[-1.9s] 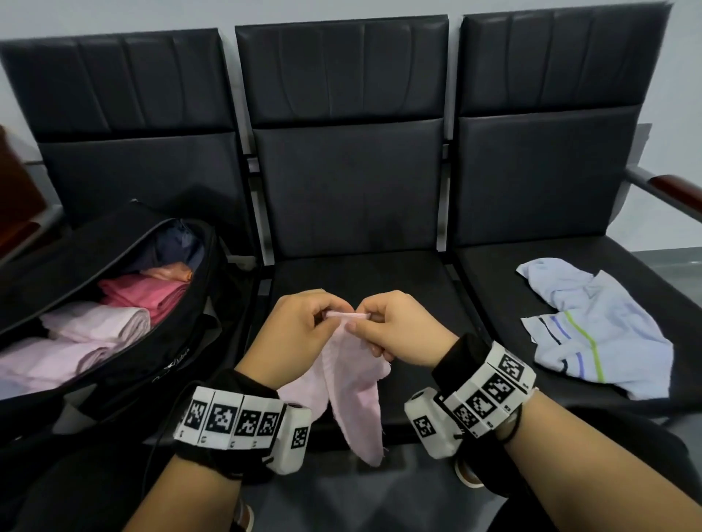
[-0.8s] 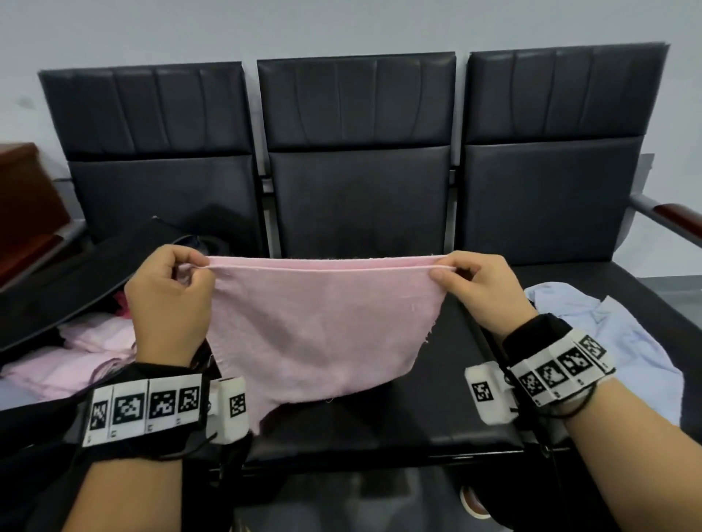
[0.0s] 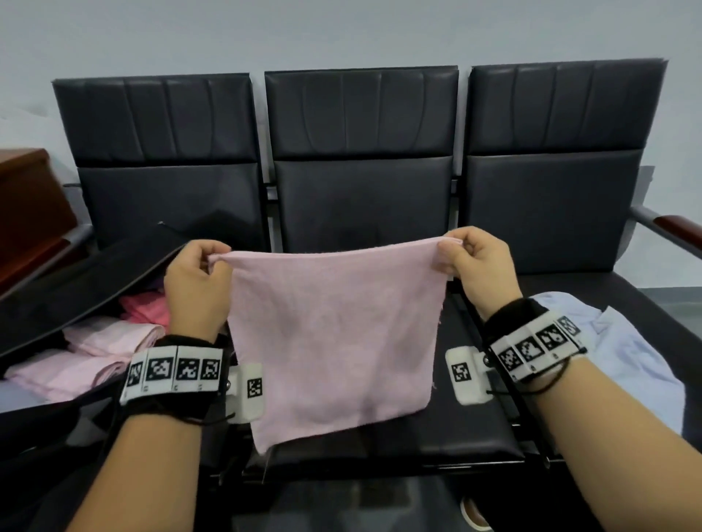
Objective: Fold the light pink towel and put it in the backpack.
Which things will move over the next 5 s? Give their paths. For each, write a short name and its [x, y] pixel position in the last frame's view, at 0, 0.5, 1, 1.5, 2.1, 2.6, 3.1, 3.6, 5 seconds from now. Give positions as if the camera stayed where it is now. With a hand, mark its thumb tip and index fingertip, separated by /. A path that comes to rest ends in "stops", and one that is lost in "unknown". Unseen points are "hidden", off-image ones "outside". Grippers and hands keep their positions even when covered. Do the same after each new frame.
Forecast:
light pink towel: [335, 338] [347, 313] [354, 392] [352, 376] [352, 388] [368, 397] [314, 392] [325, 393] [325, 384]
left hand: [216, 262]/[229, 251] [233, 298]/[243, 294] [260, 380]/[273, 372] [270, 357]/[282, 347] [275, 400]/[279, 389] [288, 400]/[298, 393] [299, 383]/[307, 386] [297, 413]/[313, 385] [315, 419]/[325, 414]
right hand: [444, 243]/[439, 249] [461, 300]/[457, 306] [443, 359]/[445, 366] [424, 343]/[423, 346] [424, 388]/[435, 396] [437, 385]/[433, 383] [318, 383]/[321, 364] [353, 412]/[342, 396] [365, 436]/[344, 421]

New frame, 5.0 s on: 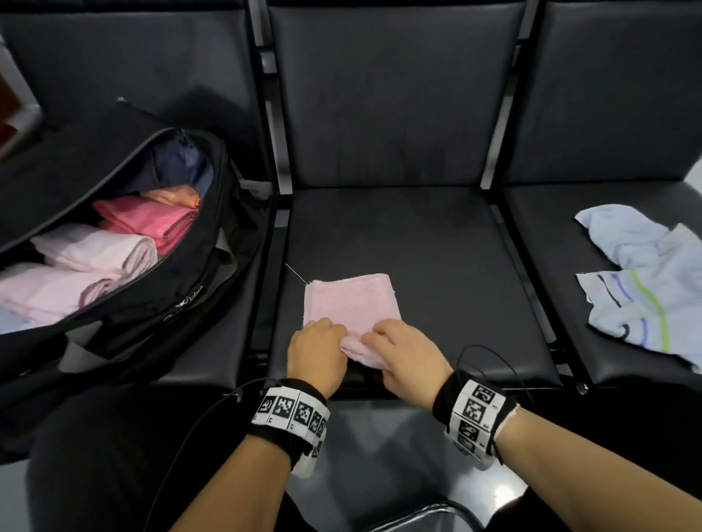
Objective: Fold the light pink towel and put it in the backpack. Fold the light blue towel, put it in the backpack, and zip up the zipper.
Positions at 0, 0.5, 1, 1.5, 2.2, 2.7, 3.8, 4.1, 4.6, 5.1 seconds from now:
light pink towel: [351, 313] [373, 326] [373, 332] [356, 309] [225, 249] [145, 213] [128, 224] stops
light blue striped towel: [647, 283] [647, 283] [647, 283] [647, 283] [647, 283] [647, 283] [647, 283] [647, 283] [650, 290] [638, 260]
left hand: [335, 344]/[346, 338] [331, 337]/[332, 337] [329, 329]/[327, 336] [348, 325]/[339, 265] [193, 227]/[197, 230] [96, 200]/[131, 204] [353, 210]/[364, 201] [525, 259]/[542, 257] [563, 295]/[573, 293] [548, 263]/[557, 247]
right hand: [393, 363]/[368, 347] [420, 320]/[420, 326] [403, 319]/[412, 319] [370, 301]/[378, 279] [247, 255]/[243, 241] [139, 185]/[137, 178] [418, 217]/[409, 206] [604, 295]/[599, 275] [605, 315]/[598, 311] [552, 252]/[558, 255]

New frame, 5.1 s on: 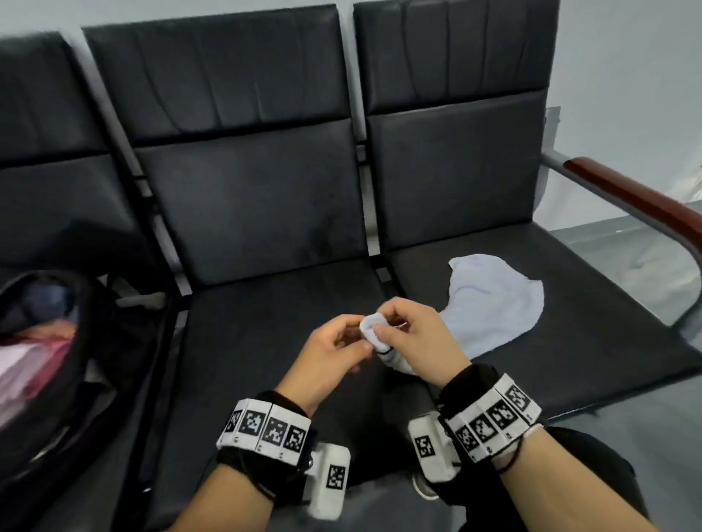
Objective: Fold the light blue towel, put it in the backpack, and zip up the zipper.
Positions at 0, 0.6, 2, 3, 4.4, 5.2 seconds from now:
light blue striped towel: [474, 310] [357, 365] [265, 397] [207, 396] [220, 394] [232, 424]
left hand: [372, 342]/[377, 325] [159, 379]/[159, 386] [125, 390]/[120, 373] [20, 404]/[20, 399] outside [176, 386]/[178, 368]
right hand: [376, 330]/[380, 331] [217, 411]/[222, 404] [241, 360]/[211, 369] [288, 354]/[295, 370] [295, 360]/[286, 371] [210, 414]/[209, 422]

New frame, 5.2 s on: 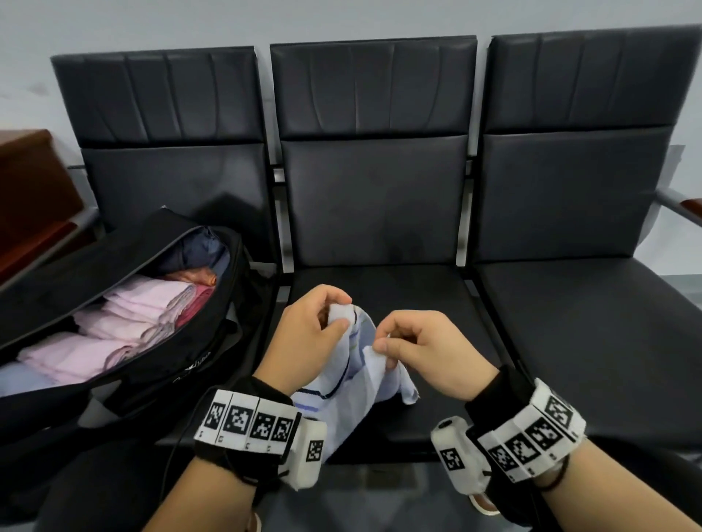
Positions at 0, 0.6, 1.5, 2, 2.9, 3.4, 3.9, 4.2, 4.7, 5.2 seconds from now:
light blue striped towel: [351, 373] [351, 380] [321, 363] [317, 339] [348, 341] [355, 238] [361, 377] [361, 396] [360, 386] [360, 388]
left hand: [341, 321]/[351, 305] [352, 332]/[359, 318] [293, 291]/[301, 282] [225, 271]/[229, 257] [193, 245]/[201, 230] [213, 199]/[221, 191] [255, 359]/[261, 361] [262, 374]/[269, 373] [276, 345]/[283, 342] [279, 383]/[284, 377]
right hand: [376, 343]/[378, 348] [356, 325]/[366, 333] [392, 393]/[401, 392] [443, 301]/[443, 301] [484, 233]/[478, 239] [492, 180]/[484, 184] [459, 337]/[460, 338] [450, 351]/[459, 345] [435, 332]/[441, 323] [436, 372]/[440, 372]

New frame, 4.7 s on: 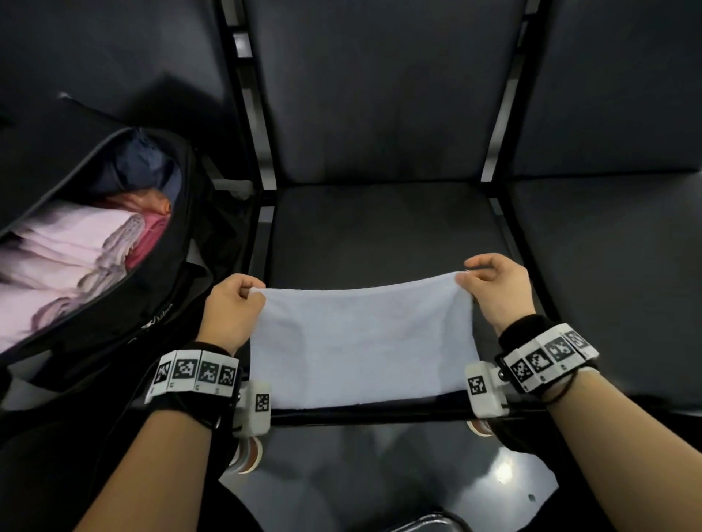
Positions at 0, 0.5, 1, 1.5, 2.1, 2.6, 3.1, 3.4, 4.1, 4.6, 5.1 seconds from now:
light blue striped towel: [362, 343] [361, 341] [403, 350] [365, 352] [350, 353] [347, 351] [347, 338] [346, 339] [356, 337] [367, 355] [365, 363]
left hand: [256, 294]/[264, 290] [265, 337]/[271, 329] [296, 358]/[308, 348] [310, 340]/[319, 336] [317, 363]/[327, 333] [296, 375]/[308, 340] [367, 395]/[354, 376] [329, 383]/[341, 365] [313, 368]/[320, 363] [324, 353]/[321, 360] [317, 362]/[310, 357]
right hand: [457, 276]/[466, 266] [454, 323]/[458, 322] [496, 331]/[501, 336] [396, 330]/[384, 315] [386, 362]/[369, 344] [373, 399]/[357, 392] [395, 411]/[368, 402] [390, 375]/[372, 364] [404, 347]/[402, 347] [404, 334]/[410, 325] [395, 349]/[405, 344]

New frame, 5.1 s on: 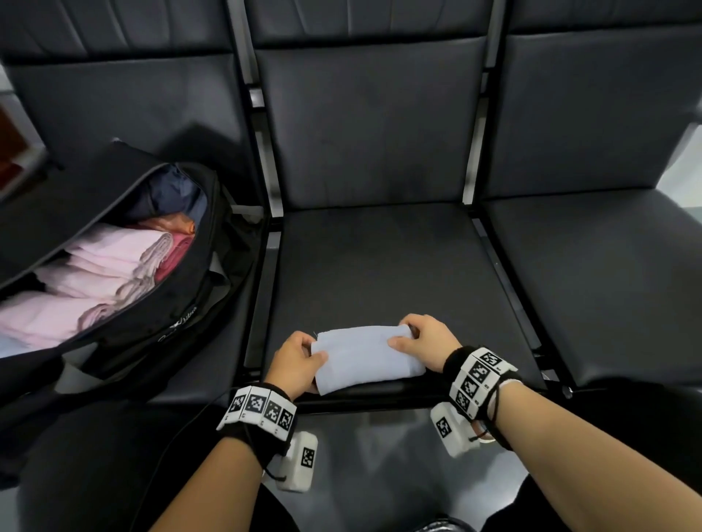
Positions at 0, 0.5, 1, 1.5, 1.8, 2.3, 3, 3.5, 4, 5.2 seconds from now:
light blue striped towel: [365, 355] [369, 349] [263, 304] [73, 289] [30, 278] [6, 259] outside outside stops
black backpack: [112, 280] [112, 280] [112, 280] [112, 280] [112, 280] [112, 280] [112, 280] [32, 295] [22, 292] outside
left hand: [322, 356]/[316, 350] [382, 363]/[380, 319] [265, 281]/[268, 272] [90, 285]/[105, 280] [67, 288]/[96, 289] [25, 278]/[16, 272] [5, 289]/[7, 275] outside outside outside
right hand: [391, 342]/[400, 338] [363, 344]/[363, 320] [297, 319]/[295, 292] [134, 280]/[127, 257] [75, 265]/[70, 249] [83, 264]/[67, 246] [57, 304]/[37, 290] outside outside outside

